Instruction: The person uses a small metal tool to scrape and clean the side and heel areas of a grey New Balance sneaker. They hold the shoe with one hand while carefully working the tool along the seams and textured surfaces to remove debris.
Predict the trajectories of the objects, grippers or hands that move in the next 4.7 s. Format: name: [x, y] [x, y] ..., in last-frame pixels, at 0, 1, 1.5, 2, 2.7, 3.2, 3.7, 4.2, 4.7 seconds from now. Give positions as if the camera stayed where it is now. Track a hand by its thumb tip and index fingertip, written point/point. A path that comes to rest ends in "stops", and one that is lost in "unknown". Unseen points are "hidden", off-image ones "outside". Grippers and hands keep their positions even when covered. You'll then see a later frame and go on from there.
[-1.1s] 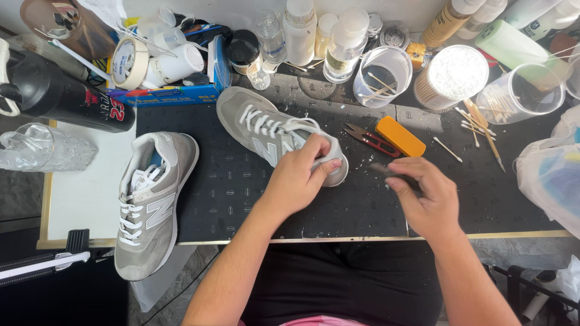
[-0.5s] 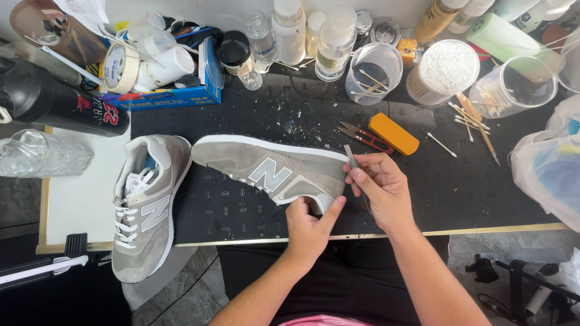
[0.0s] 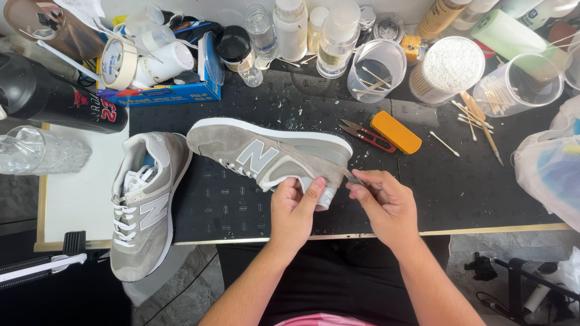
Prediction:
grey New Balance sneaker: [270, 156] [277, 150] [278, 150] [282, 149] [282, 149] [283, 157] [271, 173] [268, 176] [270, 179]
small metal scraping tool: [357, 182] [358, 180] [359, 180] [359, 186] [361, 186] [365, 183] [353, 170] [349, 173] [351, 179]
left hand: [319, 182]/[320, 184] [329, 183]/[323, 177] [330, 183]/[326, 176] [331, 185]/[329, 175] [332, 186]/[333, 175] [340, 196]/[340, 183] [316, 188]/[325, 184] [315, 182]/[320, 174] [318, 188]/[322, 178]
right hand: [356, 189]/[355, 175] [350, 183]/[353, 173] [351, 183]/[353, 175] [354, 190]/[355, 180] [354, 190]/[356, 181] [358, 184]/[360, 176] [350, 178]/[349, 170] [346, 178]/[346, 165] [347, 183]/[347, 173]

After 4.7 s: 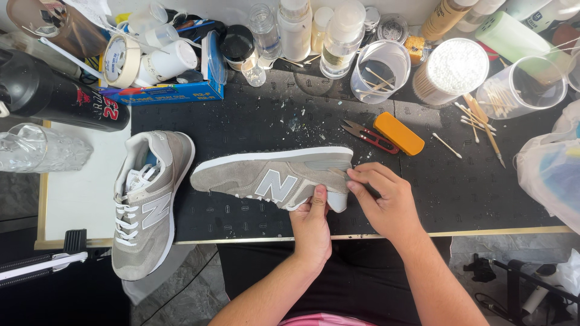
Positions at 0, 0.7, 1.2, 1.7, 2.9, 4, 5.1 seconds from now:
small metal scraping tool: [353, 179] [353, 188] [352, 183] [351, 189] [352, 191] [360, 190] [364, 181]
left hand: [320, 188]/[324, 177] [319, 184]/[321, 175] [318, 185]/[323, 176] [317, 184]/[321, 177] [316, 184]/[321, 175] [334, 193]/[330, 182] [318, 186]/[327, 177]
right hand: [350, 183]/[350, 173] [349, 192]/[350, 184] [349, 187]/[348, 179] [350, 192]/[351, 185] [351, 196]/[353, 189] [357, 195]/[359, 186] [356, 185]/[356, 171]

